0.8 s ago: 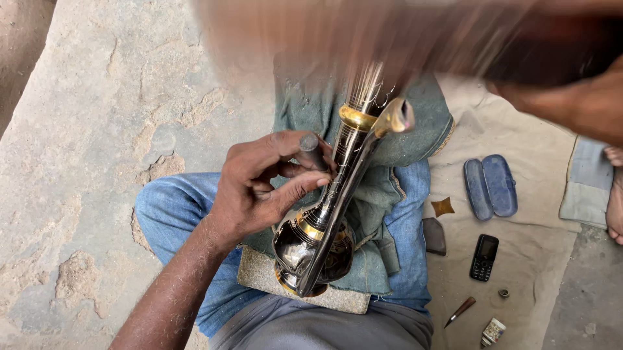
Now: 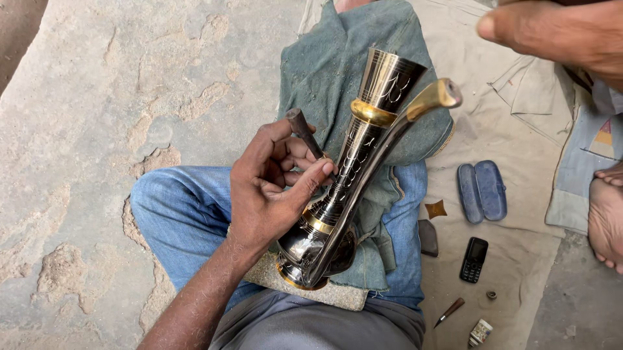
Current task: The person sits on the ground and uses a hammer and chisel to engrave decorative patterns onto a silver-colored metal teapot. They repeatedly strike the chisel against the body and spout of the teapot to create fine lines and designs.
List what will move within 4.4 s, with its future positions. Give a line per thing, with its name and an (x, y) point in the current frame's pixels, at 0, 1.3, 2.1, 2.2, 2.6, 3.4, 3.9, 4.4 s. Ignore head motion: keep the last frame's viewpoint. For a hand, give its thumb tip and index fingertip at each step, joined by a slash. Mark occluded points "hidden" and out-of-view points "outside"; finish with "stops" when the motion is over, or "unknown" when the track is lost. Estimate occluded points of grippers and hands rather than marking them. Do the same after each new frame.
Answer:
metal chisel: (307, 136) (386, 165) (388, 203) (387, 178) (405, 185) (413, 204) (410, 206) (422, 166)
wooden mallet stick: hidden (621, 201) (587, 265) (574, 288) (538, 237) (483, 254) (541, 290) (485, 258)
left hand: (325, 166)/(306, 124) (356, 181)/(381, 148) (358, 199)/(394, 183) (364, 190)/(391, 173) (366, 193)/(411, 166) (376, 203)/(411, 189) (383, 205)/(417, 191) (359, 153)/(416, 154)
right hand: (481, 83)/(472, 32) (531, 236)/(546, 210) (492, 269)/(514, 267) (491, 268)/(518, 260) (456, 300)/(473, 259) (438, 290)/(460, 277) (439, 291)/(459, 285) (420, 270)/(431, 263)

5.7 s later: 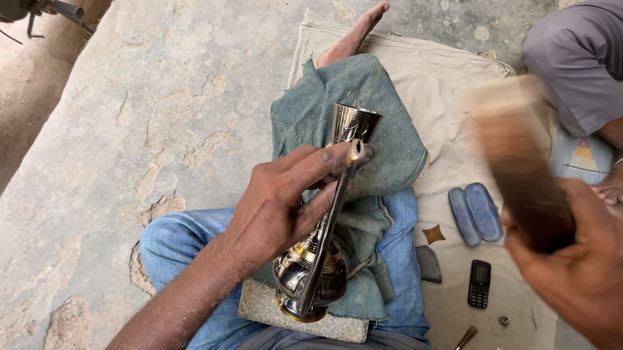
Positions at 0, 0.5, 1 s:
metal chisel: (364, 154) (367, 160) (284, 214)
wooden mallet stick: (521, 165) (581, 201) (414, 252)
left hand: (344, 186)/(356, 146) (345, 187)/(358, 161) (286, 238)/(298, 240)
right hand: (513, 235)/(524, 201) (529, 211)/(534, 195) (409, 288)/(424, 257)

